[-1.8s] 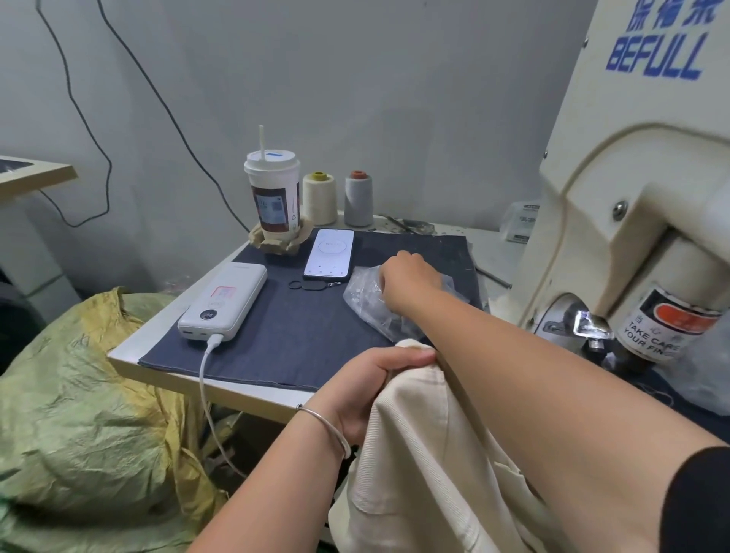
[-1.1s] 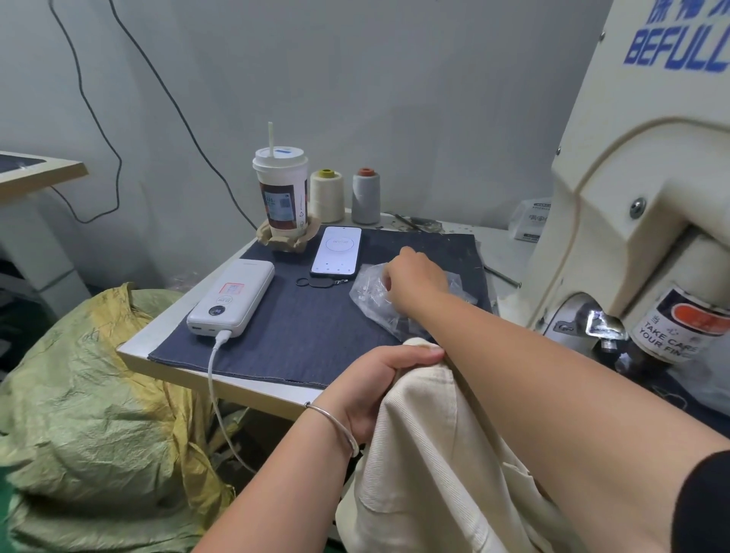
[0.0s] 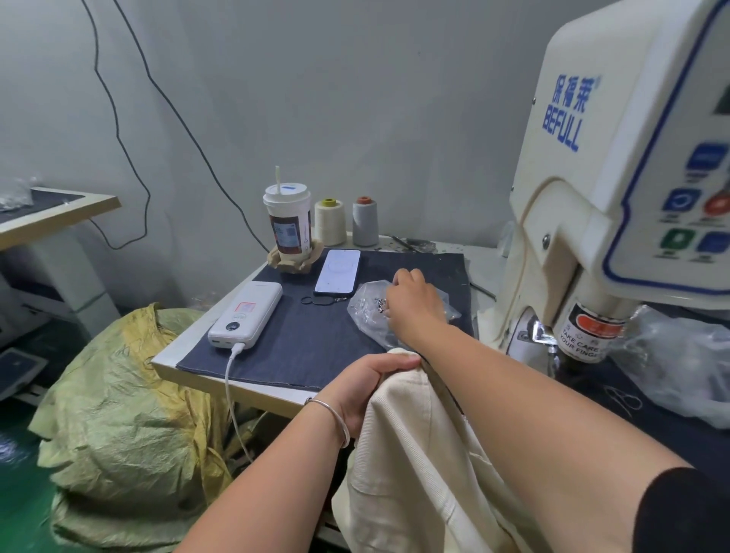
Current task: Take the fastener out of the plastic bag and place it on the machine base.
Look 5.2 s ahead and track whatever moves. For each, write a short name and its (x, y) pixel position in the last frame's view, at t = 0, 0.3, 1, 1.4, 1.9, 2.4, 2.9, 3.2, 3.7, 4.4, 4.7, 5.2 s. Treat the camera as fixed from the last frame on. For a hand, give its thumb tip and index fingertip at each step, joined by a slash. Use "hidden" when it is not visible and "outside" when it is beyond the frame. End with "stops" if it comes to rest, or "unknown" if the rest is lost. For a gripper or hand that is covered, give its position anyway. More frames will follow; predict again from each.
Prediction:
cream trousers: (422, 468) (418, 464) (417, 465) (387, 489) (447, 499) (458, 511) (463, 510) (463, 515) (466, 520) (465, 517) (490, 552) outside
small metal rivet tack: hidden hidden hidden hidden hidden (654, 428) (654, 426) (669, 412) (555, 395) (552, 396) (568, 411) (568, 411)
left hand: (425, 363)/(444, 372) (424, 364)/(441, 371) (422, 364)/(435, 374) (393, 369)/(401, 377) (420, 363)/(433, 381) (424, 367)/(434, 384) (427, 367)/(441, 384) (429, 367)/(441, 385) (428, 367)/(442, 386) (428, 368)/(433, 381) (470, 417)/(468, 440) outside
right hand: (399, 306)/(393, 292) (397, 310)/(394, 302) (397, 297)/(398, 309) (382, 382)/(387, 387) (693, 458)/(694, 430) (671, 434)/(675, 434) (647, 421)/(655, 423) (666, 412)/(667, 413) (555, 396)/(558, 397) (553, 399)/(550, 396) (602, 427)/(605, 431) outside

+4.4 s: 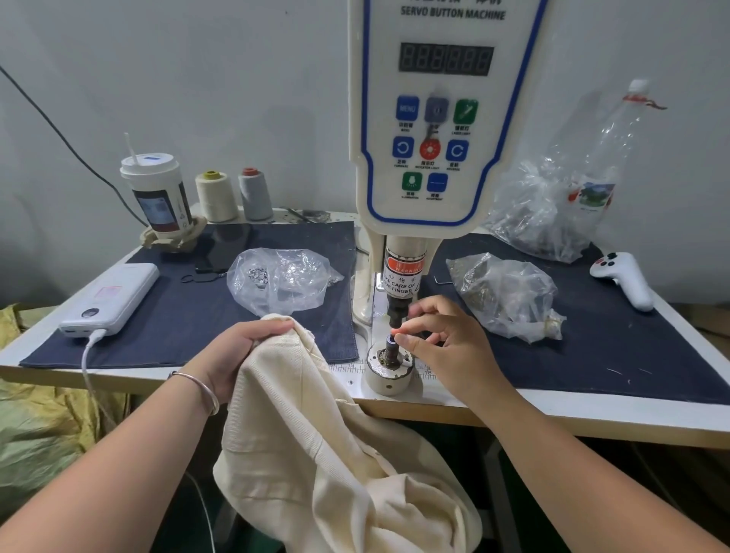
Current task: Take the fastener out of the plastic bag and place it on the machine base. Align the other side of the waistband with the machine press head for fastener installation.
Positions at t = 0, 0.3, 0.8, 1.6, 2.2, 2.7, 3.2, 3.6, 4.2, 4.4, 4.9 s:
cream trousers: (331, 450) (333, 470) outside (411, 458) (409, 436) (408, 435) (405, 431) (406, 433) (403, 439) (397, 444) (395, 448)
left hand: (293, 327)/(306, 339) (315, 361)/(324, 383) (414, 426)/(426, 474) (363, 354)/(375, 374) (357, 315)/(350, 342) (372, 355)/(371, 352) (370, 320)/(361, 352) (370, 325)/(339, 353) (367, 324)/(347, 351) (362, 326)/(350, 349) (359, 332)/(337, 360)
right hand: (396, 337)/(393, 334) (422, 351)/(422, 354) outside/(389, 487) (416, 332)/(413, 358) (422, 302)/(443, 335) (430, 306)/(448, 346) (433, 305)/(462, 346) (431, 311)/(450, 353) (437, 318)/(448, 356) (441, 318)/(446, 354) (444, 319)/(446, 351)

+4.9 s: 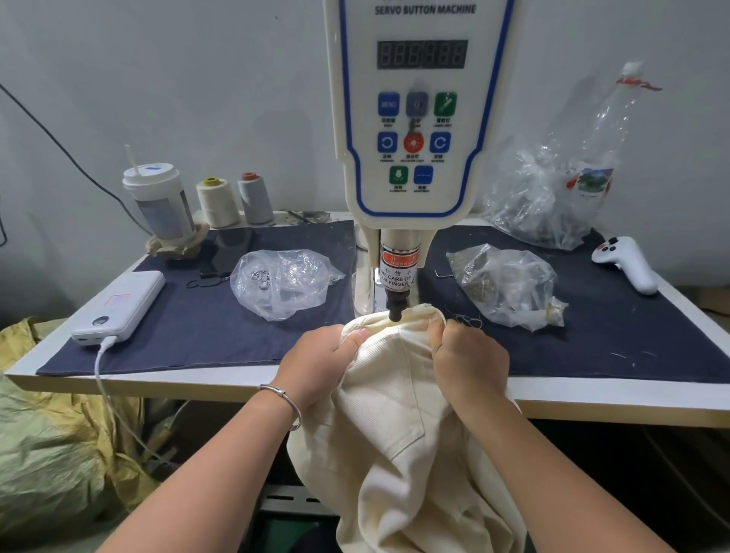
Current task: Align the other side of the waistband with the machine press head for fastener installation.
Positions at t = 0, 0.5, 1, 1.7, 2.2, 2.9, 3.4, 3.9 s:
cream trousers: (401, 439) (401, 440) (402, 431) (406, 438) (396, 457) outside hidden hidden
left hand: (361, 327)/(340, 356) (364, 326)/(339, 357) (363, 330)/(343, 359) (365, 327)/(345, 360) (358, 393)/(346, 418) (211, 504)/(416, 416) unknown
right hand: (444, 310)/(449, 343) (445, 311)/(449, 343) (443, 312)/(450, 343) (447, 308)/(451, 349) (418, 358)/(406, 376) outside/(532, 497) unknown

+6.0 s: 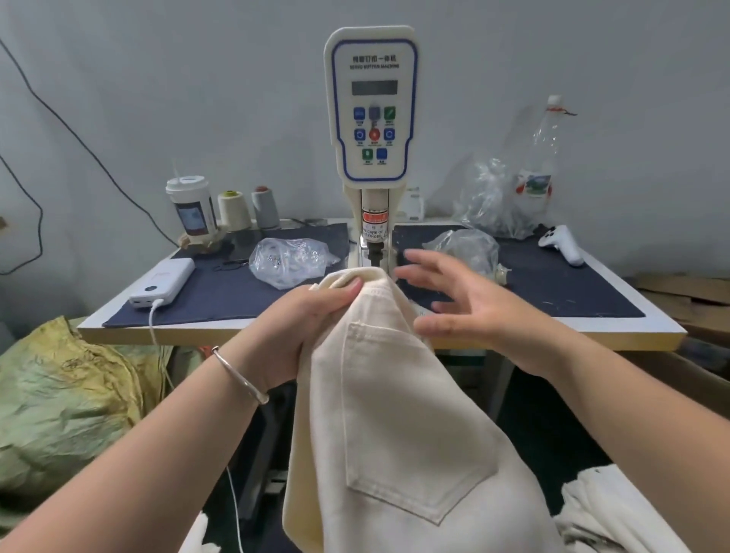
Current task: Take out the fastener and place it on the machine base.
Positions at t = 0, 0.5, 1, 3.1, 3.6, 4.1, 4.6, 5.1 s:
cream trousers: (405, 433) (363, 385) (336, 354) hidden (321, 427) (218, 298) (274, 334) (278, 328)
right hand: (409, 326)/(394, 259) (495, 271)/(478, 264) (464, 266)/(462, 271) (460, 272)/(465, 270) (468, 270)/(476, 266) (475, 270)/(475, 272) (452, 249)/(448, 255) (377, 273)/(378, 278)

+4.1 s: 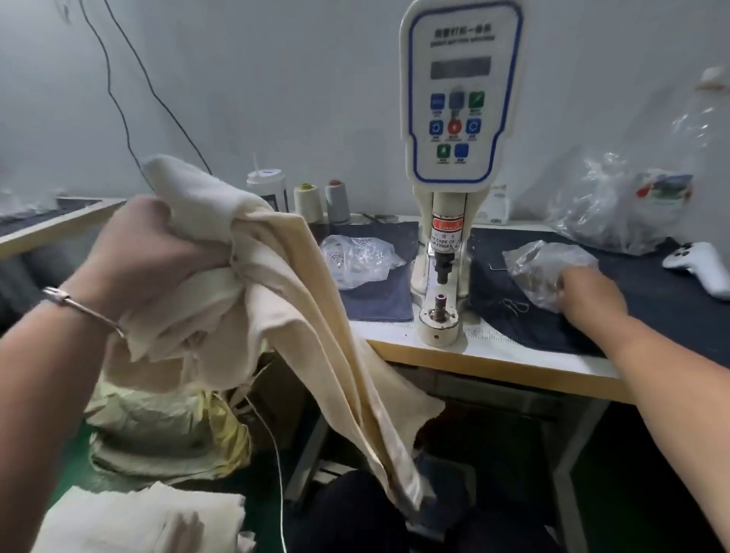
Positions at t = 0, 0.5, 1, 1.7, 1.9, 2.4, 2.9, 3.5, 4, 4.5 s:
cream trousers: (268, 302) (326, 339) (331, 333) (333, 332) (332, 332) (335, 336) (325, 331) (313, 320) (309, 319) (307, 317)
left hand: (240, 249)/(220, 237) (345, 289)/(339, 284) (346, 297)/(331, 298) (344, 300)/(332, 301) (344, 300)/(332, 301) (344, 300)/(331, 301) (324, 307)/(324, 304) (305, 301)/(303, 302) (304, 302)/(298, 306) (302, 300)/(295, 308)
right hand: (569, 292)/(569, 294) (540, 266)/(534, 274) (443, 286)/(444, 292) (441, 288)/(444, 291) (441, 287)/(444, 290) (448, 281)/(440, 281) (458, 293)/(442, 294) (348, 247)/(333, 244) (339, 258)/(342, 257) (346, 261)/(337, 259)

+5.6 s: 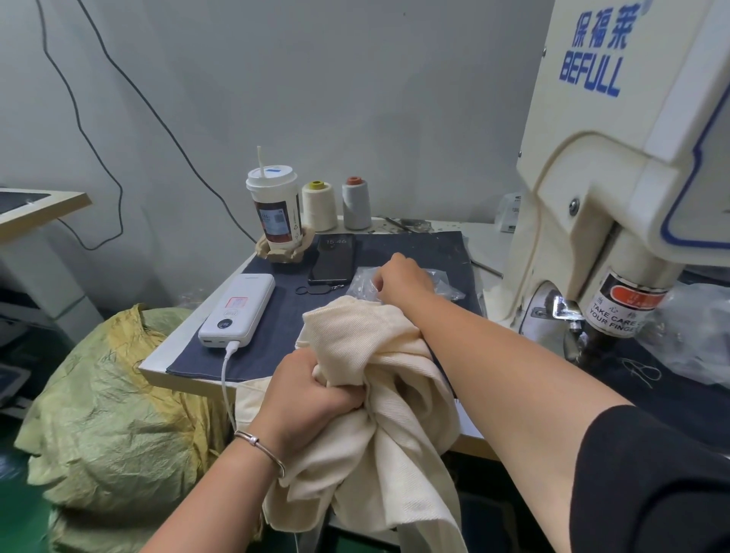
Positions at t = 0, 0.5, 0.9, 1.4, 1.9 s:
cream trousers: (371, 416) (372, 415) (372, 433) (409, 443) (407, 442)
small metal rivet tack: hidden hidden hidden (608, 376) (572, 373)
left hand: (362, 389)/(344, 382) (367, 392)/(352, 381) (374, 398)/(369, 373) (411, 391)/(395, 365) (402, 389)/(386, 379)
right hand: (389, 287)/(382, 286) (394, 273)/(393, 268) (415, 349)/(417, 352) (609, 377)/(620, 382) (571, 373)/(581, 373)

